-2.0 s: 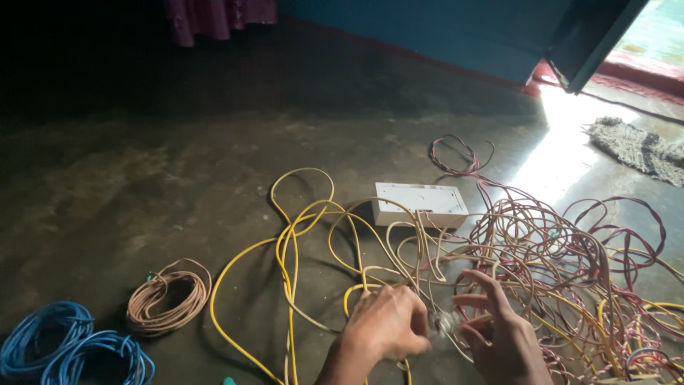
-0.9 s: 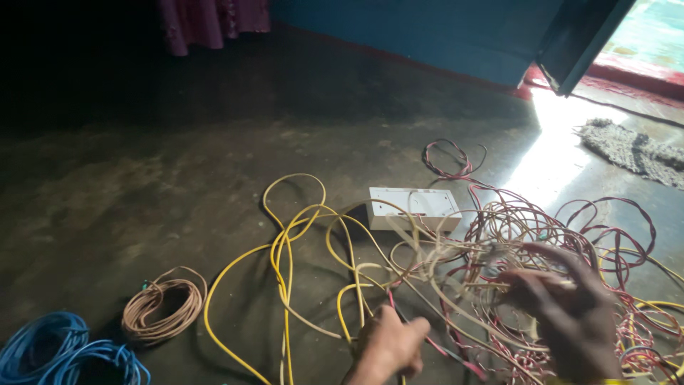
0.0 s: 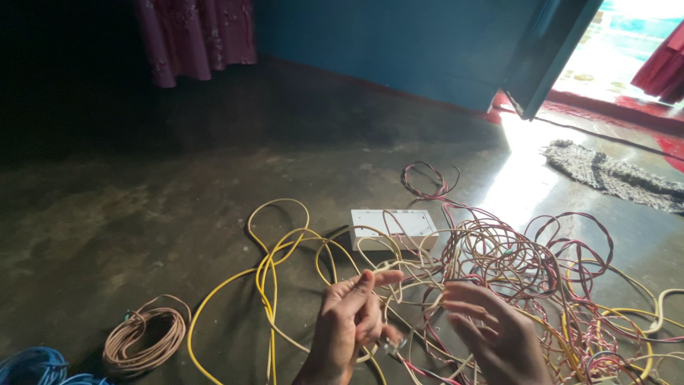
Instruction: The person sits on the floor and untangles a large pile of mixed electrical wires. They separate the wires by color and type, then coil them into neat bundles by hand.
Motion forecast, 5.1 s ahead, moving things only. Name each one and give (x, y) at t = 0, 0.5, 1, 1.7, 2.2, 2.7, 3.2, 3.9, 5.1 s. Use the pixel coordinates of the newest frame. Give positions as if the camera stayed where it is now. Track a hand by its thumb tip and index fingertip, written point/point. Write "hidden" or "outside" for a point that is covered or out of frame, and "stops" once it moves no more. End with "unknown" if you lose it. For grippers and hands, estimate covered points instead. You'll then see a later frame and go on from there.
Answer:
beige electrical cable: (411, 283) (449, 315) (442, 289) (425, 287) (424, 275) (409, 281) (419, 291) (413, 285) (416, 301)
left hand: (364, 269)/(400, 279) (416, 311)/(472, 340) (403, 292)/(435, 275) (372, 268)/(397, 257) (353, 258)/(367, 244) (351, 264)/(366, 249) (417, 308)/(396, 278) (363, 286)/(325, 221) (356, 290)/(346, 267)
right hand: (453, 322)/(450, 288) (476, 311)/(476, 292) (517, 295)/(510, 289) (496, 344)/(498, 308) (522, 299)/(508, 273) (480, 329)/(483, 315) (481, 327)/(477, 288) (498, 350)/(486, 326) (621, 299)/(612, 289)

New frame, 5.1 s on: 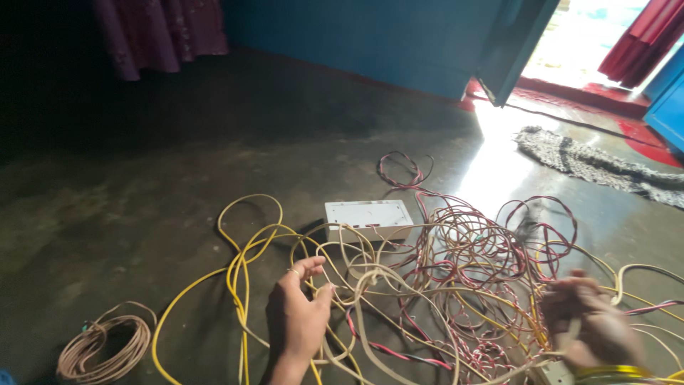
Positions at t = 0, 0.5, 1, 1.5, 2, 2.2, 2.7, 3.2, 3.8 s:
beige electrical cable: (390, 294) (405, 289) (388, 267) (388, 271) (372, 281) (389, 279) (400, 302) (391, 304) (374, 278)
left hand: (328, 286)/(318, 264) (369, 285)/(375, 283) (334, 248)/(361, 249) (371, 283)/(381, 244) (327, 261)/(357, 251) (336, 252)/(377, 256) (424, 327)/(458, 319) (367, 269)/(388, 236) (322, 250)/(361, 225)
right hand: (586, 283)/(578, 274) (507, 289)/(492, 278) (467, 297)/(446, 286) (460, 296)/(431, 299) (442, 310)/(421, 313) (493, 292)/(469, 301) (493, 280)/(482, 287) (427, 332)/(413, 312) (443, 307)/(436, 295)

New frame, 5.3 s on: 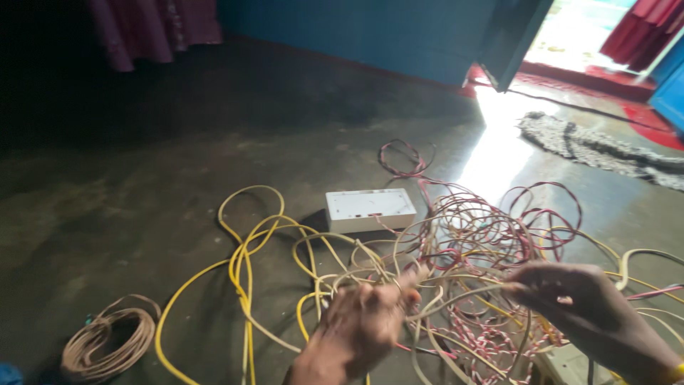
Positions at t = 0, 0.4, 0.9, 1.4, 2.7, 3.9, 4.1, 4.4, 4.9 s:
beige electrical cable: (433, 291) (446, 290) (374, 258) (351, 268) (373, 263) (396, 280) (361, 259) (396, 274) (395, 273)
left hand: (404, 298)/(421, 270) (452, 317)/(485, 305) (304, 239)/(347, 201) (278, 233)/(306, 199) (403, 287)/(406, 243) (347, 247)/(401, 229) (293, 236)/(342, 203) (346, 248)/(397, 233) (348, 251)/(400, 234)
right hand: (513, 297)/(502, 289) (510, 264)/(504, 251) (477, 270)/(435, 265) (415, 325)/(404, 302) (421, 375)/(421, 358) (446, 315)/(436, 305) (426, 322)/(420, 311) (426, 312)/(430, 297) (476, 276)/(464, 244)

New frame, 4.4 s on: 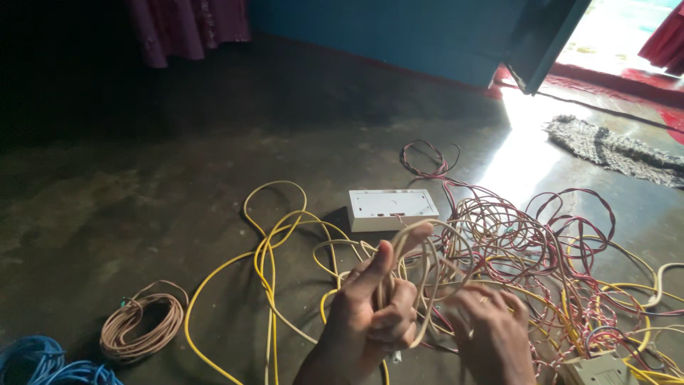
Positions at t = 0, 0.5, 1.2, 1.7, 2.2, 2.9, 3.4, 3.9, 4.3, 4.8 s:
beige electrical cable: (417, 273) (418, 271) (379, 247) (393, 254) (408, 209) (394, 291) (395, 309) (439, 343) (451, 341) (452, 325)
left hand: (372, 243)/(423, 231) (375, 246)/(426, 232) (349, 222)/(372, 167) (432, 264)/(383, 198) (442, 224)/(435, 172) (419, 320)/(393, 272) (429, 362)/(407, 320) (466, 359)/(485, 383) (471, 341)/(487, 364) (471, 325)/(493, 327)
right hand: (444, 313)/(449, 298) (500, 278)/(488, 246) (388, 365)/(397, 311) (404, 348)/(393, 327) (430, 306)/(431, 294) (444, 364)/(437, 347) (449, 365)/(458, 349) (456, 357)/(447, 336) (456, 354)/(449, 328) (470, 364)/(449, 312)

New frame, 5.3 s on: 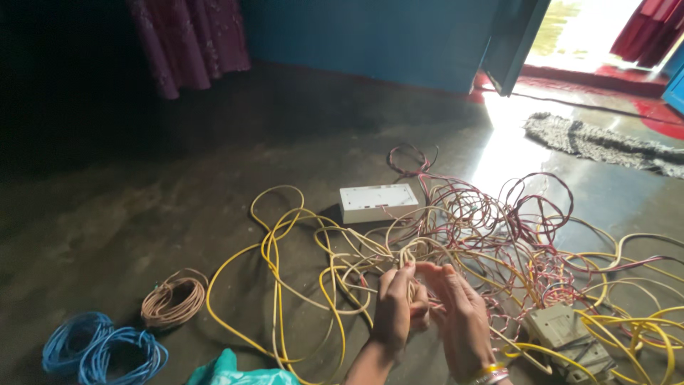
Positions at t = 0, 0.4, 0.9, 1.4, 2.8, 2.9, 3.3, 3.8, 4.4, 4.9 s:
beige electrical cable: (417, 262) (428, 264) (433, 263) (439, 273) (457, 248) (452, 235) (405, 229) (370, 238) (382, 243) (403, 229)
left hand: (412, 266)/(430, 274) (451, 299)/(445, 293) (463, 292)/(447, 288) (419, 272)/(416, 270) (466, 309)/(465, 301) (457, 287)/(460, 285) (402, 230)/(403, 223) (391, 237)/(395, 246) (400, 253)/(402, 257) (399, 192)/(425, 197)
right hand: (451, 276)/(430, 270) (450, 270)/(417, 287) (454, 268)/(437, 269) (469, 267)/(454, 269) (481, 244)/(472, 242) (475, 238)/(466, 236) (412, 229)/(402, 214) (407, 237)/(385, 247) (404, 230)/(407, 234) (426, 235)/(429, 224)

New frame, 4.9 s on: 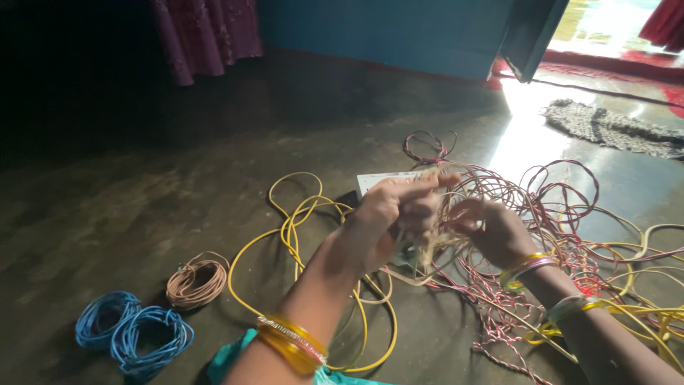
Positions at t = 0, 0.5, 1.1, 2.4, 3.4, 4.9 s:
beige electrical cable: (427, 219) (447, 216) (362, 185) (343, 224) (399, 236) (322, 236)
left hand: (429, 180)/(454, 185) (418, 182)/(453, 182) (302, 132)/(319, 109) (363, 206)/(366, 197) (365, 196)/(394, 186) (271, 186)/(279, 167)
right hand: (448, 227)/(450, 216) (509, 189)/(491, 200) (407, 255)/(400, 285) (409, 270)/(403, 269) (414, 193)/(397, 210) (355, 296)/(349, 288)

